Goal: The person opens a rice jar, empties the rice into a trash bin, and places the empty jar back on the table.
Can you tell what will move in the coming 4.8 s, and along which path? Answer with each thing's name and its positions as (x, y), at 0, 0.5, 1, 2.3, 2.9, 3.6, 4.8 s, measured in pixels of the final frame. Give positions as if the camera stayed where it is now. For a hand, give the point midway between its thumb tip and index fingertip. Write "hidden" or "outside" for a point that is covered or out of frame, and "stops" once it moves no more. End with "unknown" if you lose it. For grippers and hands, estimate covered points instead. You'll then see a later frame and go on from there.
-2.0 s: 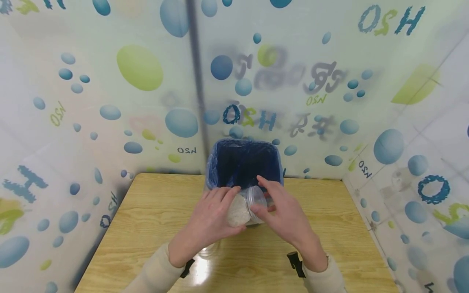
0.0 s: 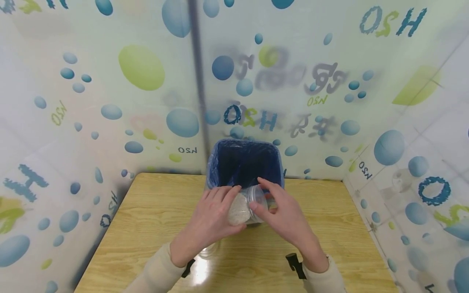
clear plastic rice jar: (243, 207) (243, 207) (241, 206) (232, 202) (231, 201) stops
clear plastic jar lid: (259, 203) (260, 203) (267, 201) (311, 202) (322, 216) (331, 236) hidden
left hand: (239, 206) (240, 208) (239, 207) (226, 204) (226, 203) stops
right hand: (250, 191) (251, 200) (259, 199) (299, 198) (311, 207) (322, 226) unknown

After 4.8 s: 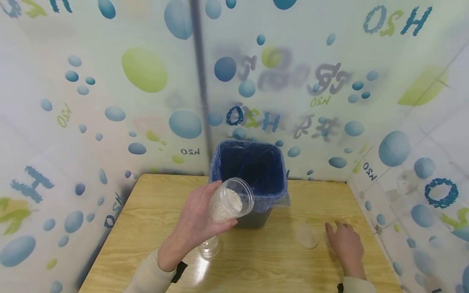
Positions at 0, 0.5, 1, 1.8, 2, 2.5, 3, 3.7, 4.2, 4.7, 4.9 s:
clear plastic rice jar: (230, 201) (229, 200) (226, 197) (215, 178) (216, 174) (218, 170) (219, 169) (218, 168) (219, 167) stops
left hand: (225, 203) (224, 203) (220, 200) (209, 180) (210, 176) (212, 171) (212, 170) (213, 168) stops

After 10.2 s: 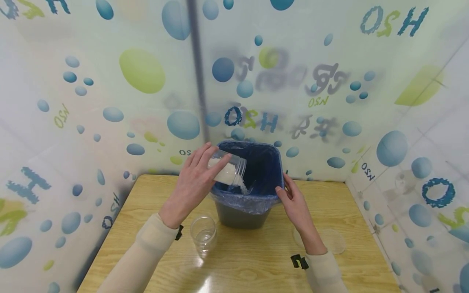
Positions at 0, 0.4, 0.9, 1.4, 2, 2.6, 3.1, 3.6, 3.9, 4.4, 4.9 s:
clear plastic rice jar: (226, 167) (227, 167) (227, 167) (228, 168) (227, 167) (227, 168) (226, 169) (226, 169) (227, 169) (231, 171) (236, 171)

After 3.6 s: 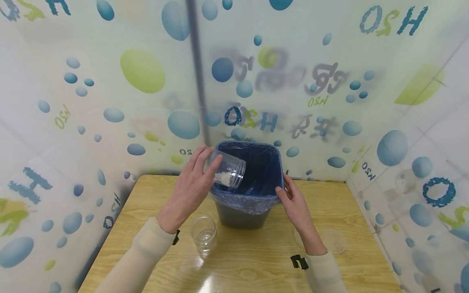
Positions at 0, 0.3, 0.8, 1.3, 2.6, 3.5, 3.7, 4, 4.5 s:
clear plastic rice jar: (226, 168) (227, 169) (231, 171) (235, 170) (233, 159) (229, 164) (223, 163) (209, 164) (185, 174)
left hand: (212, 166) (213, 166) (213, 167) (218, 165) (223, 159) (219, 166) (212, 166) (201, 169) (183, 178)

